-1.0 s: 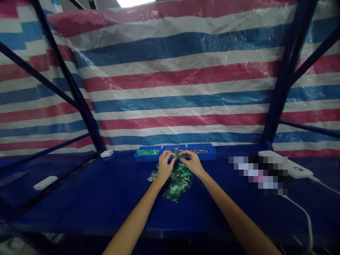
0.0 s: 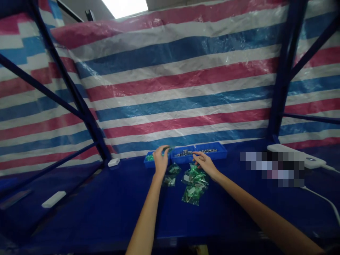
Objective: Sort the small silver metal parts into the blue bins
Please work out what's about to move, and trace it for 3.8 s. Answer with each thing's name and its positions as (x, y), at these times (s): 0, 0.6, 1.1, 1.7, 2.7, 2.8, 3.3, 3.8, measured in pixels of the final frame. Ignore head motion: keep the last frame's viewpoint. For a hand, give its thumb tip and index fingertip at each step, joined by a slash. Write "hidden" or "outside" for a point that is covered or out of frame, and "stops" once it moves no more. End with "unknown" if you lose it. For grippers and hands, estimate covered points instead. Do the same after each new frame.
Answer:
small bag of green and silver parts: (167, 150) (162, 154) (161, 157) hidden hidden hidden hidden hidden
small bag of green and silver parts: (195, 169) (195, 169) (195, 169) (195, 169) (195, 164) (197, 160) (193, 154) (192, 157)
left hand: (168, 149)/(170, 148) (163, 155)/(164, 152) (165, 155)/(166, 156) (192, 165)/(190, 167) (189, 161)/(186, 162) (187, 158)/(185, 160) (194, 163)/(192, 159) (190, 161)/(190, 162)
right hand: (193, 156)/(191, 154) (196, 153)/(193, 155) (197, 158)/(196, 158) (192, 172)/(193, 167) (194, 170)/(194, 165) (194, 162)/(195, 159) (193, 157)/(193, 153) (197, 158)/(193, 157)

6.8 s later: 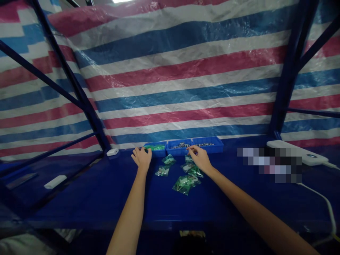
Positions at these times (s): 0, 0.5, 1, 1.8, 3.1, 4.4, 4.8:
small bag of green and silver parts: (169, 160) (169, 160) (169, 160) (183, 154) (157, 146) (157, 147) hidden
left hand: (148, 149)/(147, 150) (154, 148)/(152, 148) (172, 160)/(164, 162) (181, 150)/(179, 150) (155, 144)/(155, 142) (160, 148)/(160, 146) (185, 158)/(185, 156)
right hand: (190, 150)/(186, 150) (190, 151)/(186, 152) (190, 152)/(186, 152) (181, 157)/(181, 153) (189, 147)/(188, 147) (187, 158)/(189, 156) (186, 162)/(188, 156)

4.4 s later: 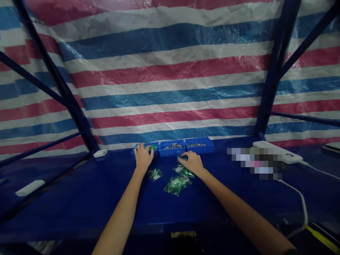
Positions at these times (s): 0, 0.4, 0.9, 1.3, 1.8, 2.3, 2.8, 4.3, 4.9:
small bag of green and silver parts: (182, 160) (181, 159) (179, 159) (177, 156) (176, 151) (175, 150) (176, 147) (149, 149) hidden
small bag of green and silver parts: (180, 169) (180, 169) (180, 169) (180, 169) (180, 169) (180, 169) (180, 169) (180, 169) (181, 161)
left hand: (153, 149)/(152, 147) (177, 159)/(177, 157) (178, 159)/(175, 156) (176, 157)/(174, 158) (175, 151)/(173, 147) (175, 151)/(174, 152) (174, 150)/(172, 150) (152, 148)/(152, 149) (172, 152)/(171, 155)
right hand: (180, 159)/(181, 157) (179, 163)/(180, 157) (177, 165)/(176, 156) (177, 162)/(177, 152) (179, 153)/(179, 151) (179, 152)/(178, 152) (178, 150)/(180, 146) (178, 160)/(181, 163) (179, 169)/(182, 160)

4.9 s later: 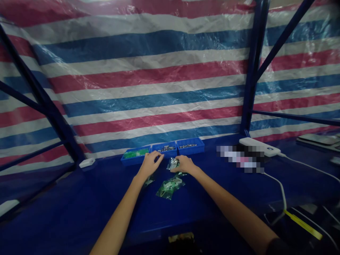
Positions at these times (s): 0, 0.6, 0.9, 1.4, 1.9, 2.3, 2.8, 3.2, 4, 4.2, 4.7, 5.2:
small bag of green and silver parts: (173, 164) (168, 154) (166, 152) (168, 151) (141, 143) (143, 148) (142, 149) (139, 151) hidden hidden hidden hidden
small bag of green and silver parts: (181, 173) (181, 173) (181, 173) (181, 173) (181, 173) (181, 173) (181, 173) (183, 169) (172, 154) (169, 149) stops
left hand: (163, 156)/(163, 158) (165, 154)/(161, 158) (165, 153)/(162, 158) (166, 157)/(165, 155) (140, 141)/(141, 140) (144, 145)/(146, 145) (142, 145)/(144, 146) (145, 146)/(144, 147) (171, 151)/(170, 150) (170, 149)/(171, 151) (169, 150)/(169, 147) (168, 152)/(165, 149)
right hand: (171, 172)/(174, 162) (166, 158)/(167, 155) (168, 154)/(168, 149) (173, 153)/(171, 154) (170, 148)/(169, 150) (170, 147)/(168, 150) (174, 164)/(175, 161) (176, 172)/(176, 162) (170, 156)/(171, 149) (170, 150)/(172, 143) (172, 150)/(171, 148) (173, 149)/(177, 139)

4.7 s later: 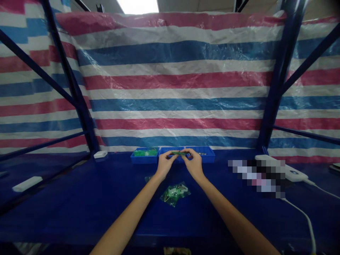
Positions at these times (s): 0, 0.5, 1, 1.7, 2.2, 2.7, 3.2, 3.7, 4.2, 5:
small bag of green and silver parts: (179, 153) (176, 153) (150, 152) (151, 153) (151, 153) (151, 153) hidden hidden hidden hidden
small bag of green and silver parts: (171, 196) (171, 196) (171, 196) (171, 196) (171, 196) (171, 196) (167, 194) (167, 189) (169, 178) (177, 155)
left hand: (179, 154)/(179, 151) (177, 156)/(175, 152) (150, 149)/(152, 148) (151, 152)/(153, 151) (151, 154)/(153, 155) (154, 156)/(148, 148) (152, 157)/(150, 157) (151, 158)/(154, 156) (159, 154)/(157, 152) (176, 155)/(175, 152)
right hand: (182, 154)/(181, 152) (183, 153)/(187, 144) (183, 153)/(184, 148) (176, 162)/(173, 164) (175, 165)/(172, 167) (174, 193)/(170, 178) (172, 190)/(171, 184) (169, 191)/(168, 180) (170, 177)/(170, 176) (176, 157)/(178, 156)

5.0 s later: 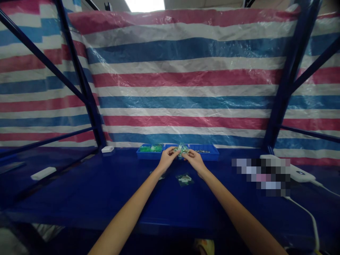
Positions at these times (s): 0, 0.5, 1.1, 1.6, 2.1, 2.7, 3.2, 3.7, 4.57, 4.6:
small bag of green and silver parts: (181, 151) (181, 154) (180, 150) (139, 146) (141, 148) (143, 150) hidden hidden hidden hidden
small bag of green and silver parts: (184, 180) (184, 180) (184, 180) (184, 180) (184, 180) (184, 180) (181, 180) (180, 164) (183, 150) (182, 147)
left hand: (181, 151)/(179, 149) (180, 152)/(179, 149) (180, 153)/(180, 151) (138, 146)/(141, 143) (142, 148)/(145, 147) (145, 151)/(146, 150) (145, 149)/(144, 151) (176, 152)/(175, 151) (175, 152)/(176, 150) (173, 150)/(174, 149)
right hand: (181, 153)/(182, 153) (182, 157)/(182, 153) (186, 153)/(186, 150) (183, 154)/(184, 152) (182, 155)/(182, 153) (180, 157)/(180, 156) (181, 183)/(180, 172) (180, 165)/(182, 156) (184, 156)/(185, 151) (183, 156)/(185, 150)

